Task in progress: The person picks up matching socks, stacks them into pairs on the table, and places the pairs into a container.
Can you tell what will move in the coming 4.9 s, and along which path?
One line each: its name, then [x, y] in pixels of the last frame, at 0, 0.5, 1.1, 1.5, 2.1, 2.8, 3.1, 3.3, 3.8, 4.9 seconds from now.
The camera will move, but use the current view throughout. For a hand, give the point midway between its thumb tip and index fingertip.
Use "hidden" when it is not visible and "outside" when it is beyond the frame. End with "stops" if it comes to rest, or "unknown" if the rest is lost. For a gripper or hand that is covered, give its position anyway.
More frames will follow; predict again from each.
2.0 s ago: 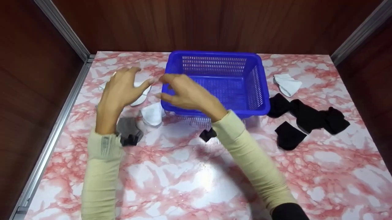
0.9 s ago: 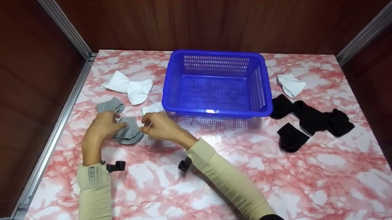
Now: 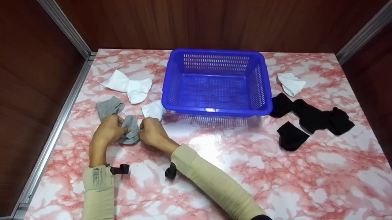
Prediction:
gray ankle sock: [130, 130] [134, 129] [165, 133] [198, 141] [212, 137] [219, 143] [219, 145] [218, 143] [219, 137] [215, 138]
left hand: [129, 129] [135, 123] [168, 124] [199, 133] [207, 130] [224, 131] [223, 136] [218, 136] [204, 131] [196, 132]
right hand: [144, 131] [148, 128] [179, 133] [212, 139] [228, 134] [228, 138] [231, 138] [231, 138] [246, 135] [243, 132]

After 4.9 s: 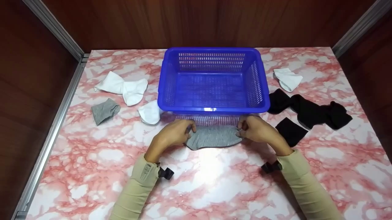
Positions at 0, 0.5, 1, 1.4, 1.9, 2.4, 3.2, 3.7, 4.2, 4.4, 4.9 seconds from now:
gray ankle sock: [105, 111] [105, 111] [105, 111] [105, 111] [105, 111] [105, 111] [105, 111] [105, 111] [109, 103] stops
left hand: [194, 132] [195, 131] [196, 131] [197, 132] [199, 128] [175, 100] [131, 78] [112, 91] [113, 107] stops
right hand: [242, 130] [241, 132] [239, 131] [239, 135] [243, 124] [254, 97] [257, 70] stops

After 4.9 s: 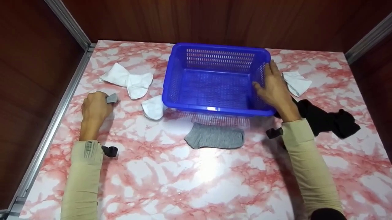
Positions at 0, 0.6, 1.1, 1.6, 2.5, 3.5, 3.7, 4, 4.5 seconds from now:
gray ankle sock: [111, 98] [113, 95] [127, 96] [150, 105] [195, 128] [199, 140] [198, 140] [196, 141] [203, 135]
left hand: [115, 100] [112, 96] [129, 95] [153, 104] [198, 127] [194, 127] [193, 128] [192, 129] [187, 122]

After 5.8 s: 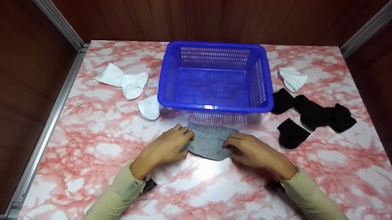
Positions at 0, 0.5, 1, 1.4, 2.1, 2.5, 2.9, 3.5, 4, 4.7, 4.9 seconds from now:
gray ankle sock: [213, 130] [213, 130] [213, 130] [213, 130] [213, 130] [213, 130] [213, 130] [209, 137] [209, 137] [209, 132] [209, 129]
gray ankle sock: [209, 145] [209, 146] [207, 141] [208, 140] [210, 130] [211, 135] [211, 136] [210, 137] [209, 138] [213, 136] [213, 132]
left hand: [193, 142] [196, 147] [191, 140] [193, 140] [191, 127] [191, 129] [191, 127] [192, 127] [193, 129] [195, 126] [195, 122]
right hand: [230, 149] [228, 155] [226, 147] [229, 143] [238, 130] [238, 131] [238, 130] [237, 132] [237, 133] [243, 130] [245, 126]

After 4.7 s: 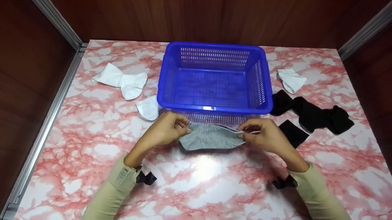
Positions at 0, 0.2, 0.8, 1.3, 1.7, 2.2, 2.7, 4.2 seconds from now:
gray ankle sock: [213, 136] [213, 133] [214, 120] [215, 104] [213, 93] [212, 80] [211, 73] [212, 89]
gray ankle sock: [212, 137] [212, 133] [212, 119] [213, 104] [212, 91] [211, 79] [210, 72] [211, 88]
left hand: [194, 127] [195, 123] [196, 107] [195, 92] [196, 79] [195, 66] [197, 61] [195, 80]
right hand: [242, 132] [244, 128] [243, 112] [248, 100] [243, 86] [240, 71] [236, 65] [235, 86]

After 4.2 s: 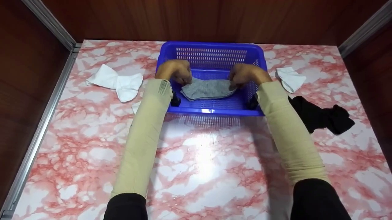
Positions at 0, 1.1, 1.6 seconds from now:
left hand: [192, 81] [192, 80] [192, 67]
right hand: [233, 85] [235, 82] [235, 70]

